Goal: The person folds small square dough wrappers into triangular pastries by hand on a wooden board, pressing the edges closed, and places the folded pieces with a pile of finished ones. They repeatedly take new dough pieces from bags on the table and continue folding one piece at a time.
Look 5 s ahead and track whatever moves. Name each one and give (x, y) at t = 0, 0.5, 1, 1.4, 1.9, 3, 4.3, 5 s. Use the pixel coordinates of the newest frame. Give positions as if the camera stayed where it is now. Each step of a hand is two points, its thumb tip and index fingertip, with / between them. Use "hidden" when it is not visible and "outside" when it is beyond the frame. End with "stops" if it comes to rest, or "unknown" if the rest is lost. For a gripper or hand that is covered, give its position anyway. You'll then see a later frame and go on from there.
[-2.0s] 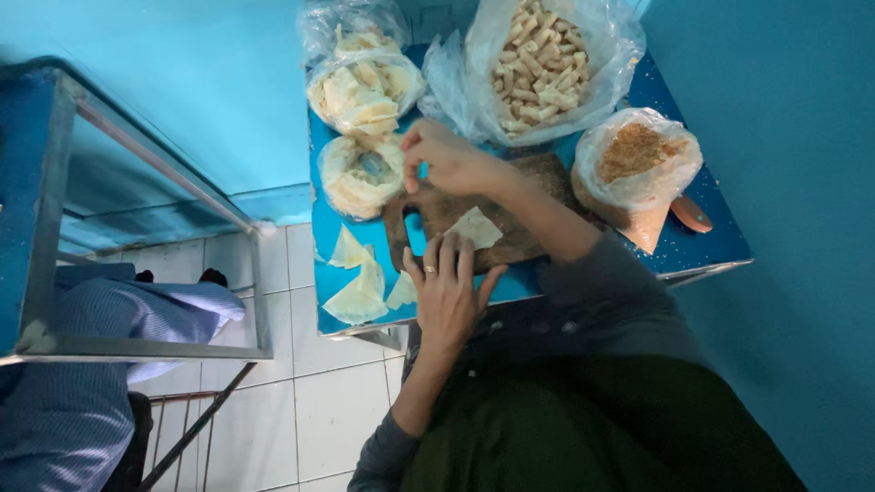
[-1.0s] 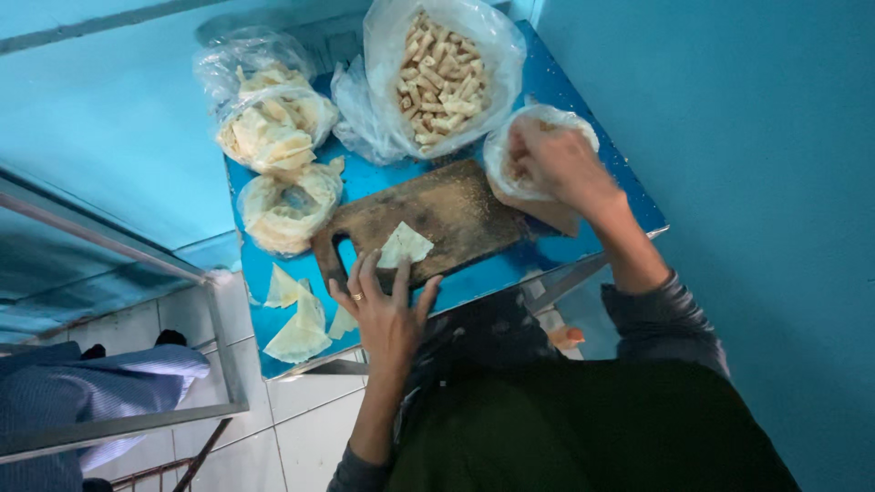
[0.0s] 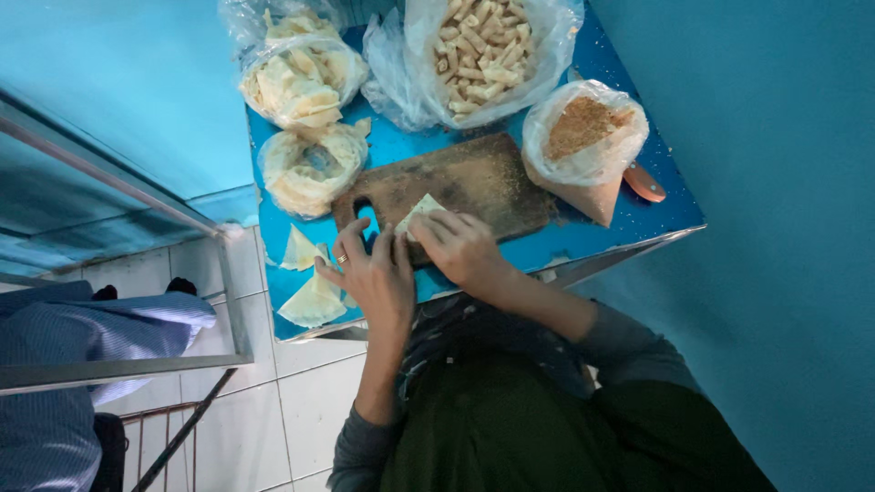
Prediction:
pale dough wrapper: (421, 215) (444, 224) (441, 224) (444, 226) (436, 218) (436, 229) (440, 219) (439, 211)
left hand: (399, 239)/(390, 228) (429, 238)/(422, 234) (435, 238)/(430, 225) (426, 259)/(434, 238) (433, 231)/(424, 224) (434, 235)/(426, 225) (434, 235)/(430, 219) (354, 282)/(319, 261)
right hand: (426, 245)/(416, 224) (466, 226)/(467, 212) (466, 226)/(467, 195) (462, 233)/(459, 208) (440, 228)/(440, 209) (448, 231)/(446, 211) (447, 230)/(448, 217) (436, 193)/(439, 183)

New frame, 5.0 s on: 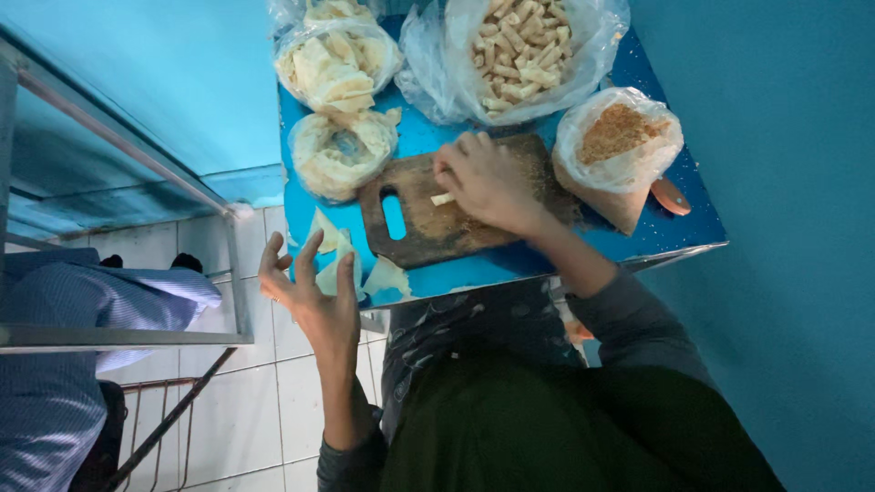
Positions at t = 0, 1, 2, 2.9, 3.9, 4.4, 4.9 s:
pale dough wrapper: (324, 230) (328, 232) (453, 231) (484, 223) (465, 208) (453, 219) (445, 219)
left hand: (353, 259)/(320, 234) (331, 240)/(318, 235) (429, 231)/(421, 215) (427, 243)/(419, 225) (402, 240)/(396, 229) (482, 252)/(452, 229) (477, 250)/(447, 227)
right hand: (441, 180)/(445, 170) (525, 78)/(531, 13) (464, 241)/(456, 198) (500, 212)/(508, 184) (434, 231)/(434, 210) (475, 183)/(449, 168) (367, 160)/(360, 167)

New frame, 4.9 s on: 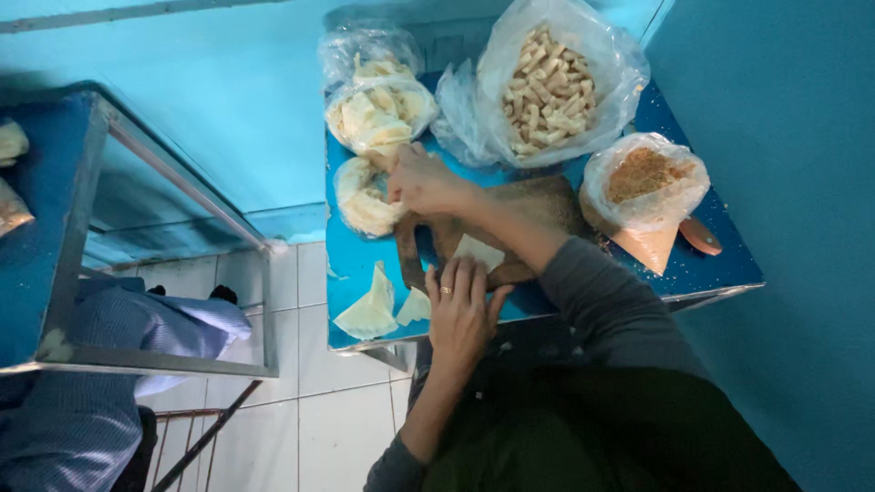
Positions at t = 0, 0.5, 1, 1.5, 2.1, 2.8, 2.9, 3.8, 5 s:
pale dough wrapper: (477, 254) (473, 259) (471, 260) (471, 264) (466, 266) (458, 270) (458, 270) (448, 272) (454, 268)
left hand: (508, 286)/(478, 263) (499, 289)/(477, 267) (495, 293)/(476, 272) (492, 296)/(476, 274) (487, 298)/(469, 273) (426, 298)/(414, 289) (422, 298)/(410, 288) (430, 292)/(427, 292) (448, 300)/(450, 290)
right hand: (402, 198)/(395, 204) (433, 191)/(412, 204) (380, 209)/(373, 212) (446, 227)/(426, 229) (516, 251)/(486, 216) (645, 172)/(637, 141) (644, 172)/(634, 136) (464, 292)/(443, 266) (470, 278)/(470, 252)

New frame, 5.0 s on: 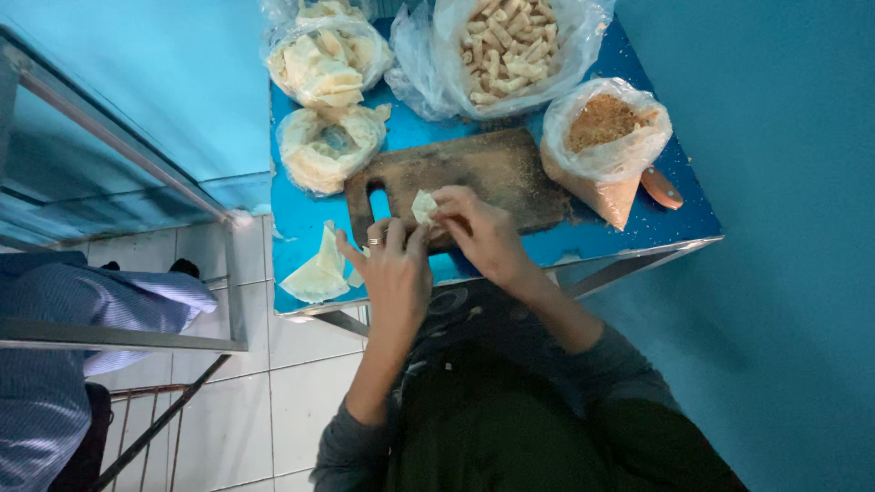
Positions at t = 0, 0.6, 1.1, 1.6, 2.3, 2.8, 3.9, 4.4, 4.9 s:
pale dough wrapper: (317, 272) (317, 272) (317, 272) (317, 272) (317, 272) (317, 272) (323, 267) (318, 228) (409, 223)
left hand: (419, 243)/(422, 232) (419, 222)/(410, 215) (415, 227)/(408, 218) (416, 222)/(409, 213) (413, 223)/(408, 213) (396, 211)/(391, 192) (313, 259)/(301, 250) (310, 227)/(311, 221) (382, 233)/(386, 208)
right hand: (442, 221)/(441, 193) (428, 213)/(427, 196) (431, 221)/(427, 204) (428, 214)/(427, 198) (426, 218)/(426, 201) (422, 199)/(417, 190) (502, 73)/(524, 19) (399, 226)/(386, 182) (408, 206)/(398, 177)

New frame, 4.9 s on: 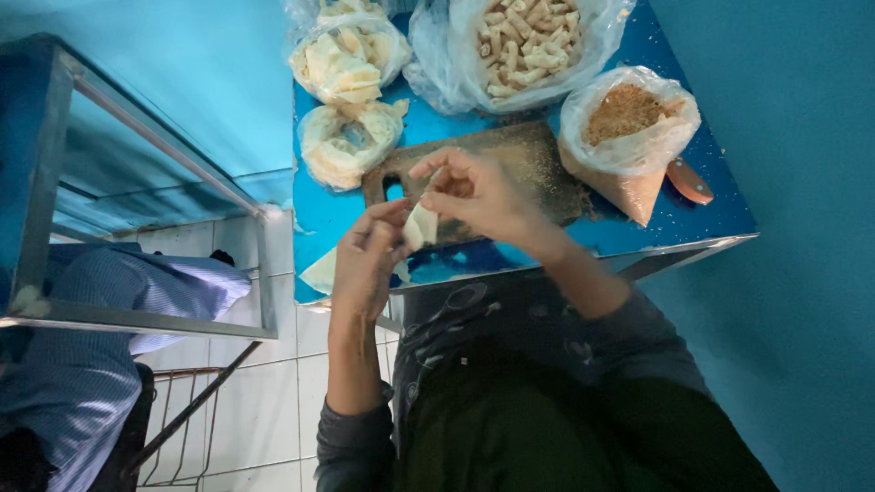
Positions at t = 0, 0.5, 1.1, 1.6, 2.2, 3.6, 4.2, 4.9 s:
pale dough wrapper: (421, 221) (436, 207) (439, 210) (441, 174) (433, 179) (443, 212) (443, 212) (436, 216)
left hand: (400, 230)/(404, 205) (406, 209)/(408, 183) (437, 231)/(430, 214) (431, 199)/(423, 181) (417, 194)/(413, 185) (479, 249)/(435, 216) (477, 256)/(445, 214) (416, 236)/(400, 217)
right hand: (426, 203)/(416, 174) (459, 190)/(447, 177) (465, 210)/(457, 191) (460, 170)/(452, 154) (459, 176)/(450, 159) (386, 138)/(363, 149) (517, 175)/(488, 148) (601, 117)/(607, 102)

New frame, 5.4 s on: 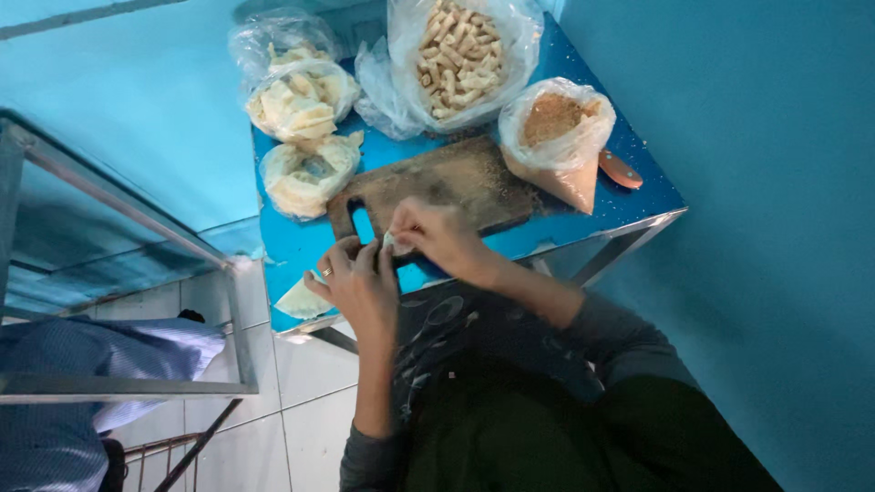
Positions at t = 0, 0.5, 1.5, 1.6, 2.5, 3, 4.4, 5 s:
pale dough wrapper: (392, 242) (407, 232) (397, 228) (395, 229) (391, 229) (391, 225) (390, 221) (393, 217)
left hand: (388, 249)/(377, 243) (387, 245)/(383, 247) (390, 256)/(389, 247) (386, 259)/(389, 249) (389, 239)/(379, 232) (388, 231)/(383, 224) (387, 223)/(379, 218) (330, 264)/(308, 248)
right hand: (399, 238)/(403, 224) (445, 230)/(429, 202) (410, 238)/(400, 211) (411, 243)/(398, 213) (392, 234)/(392, 218) (398, 228)/(400, 214) (400, 224)/(399, 207) (387, 199)/(383, 192)

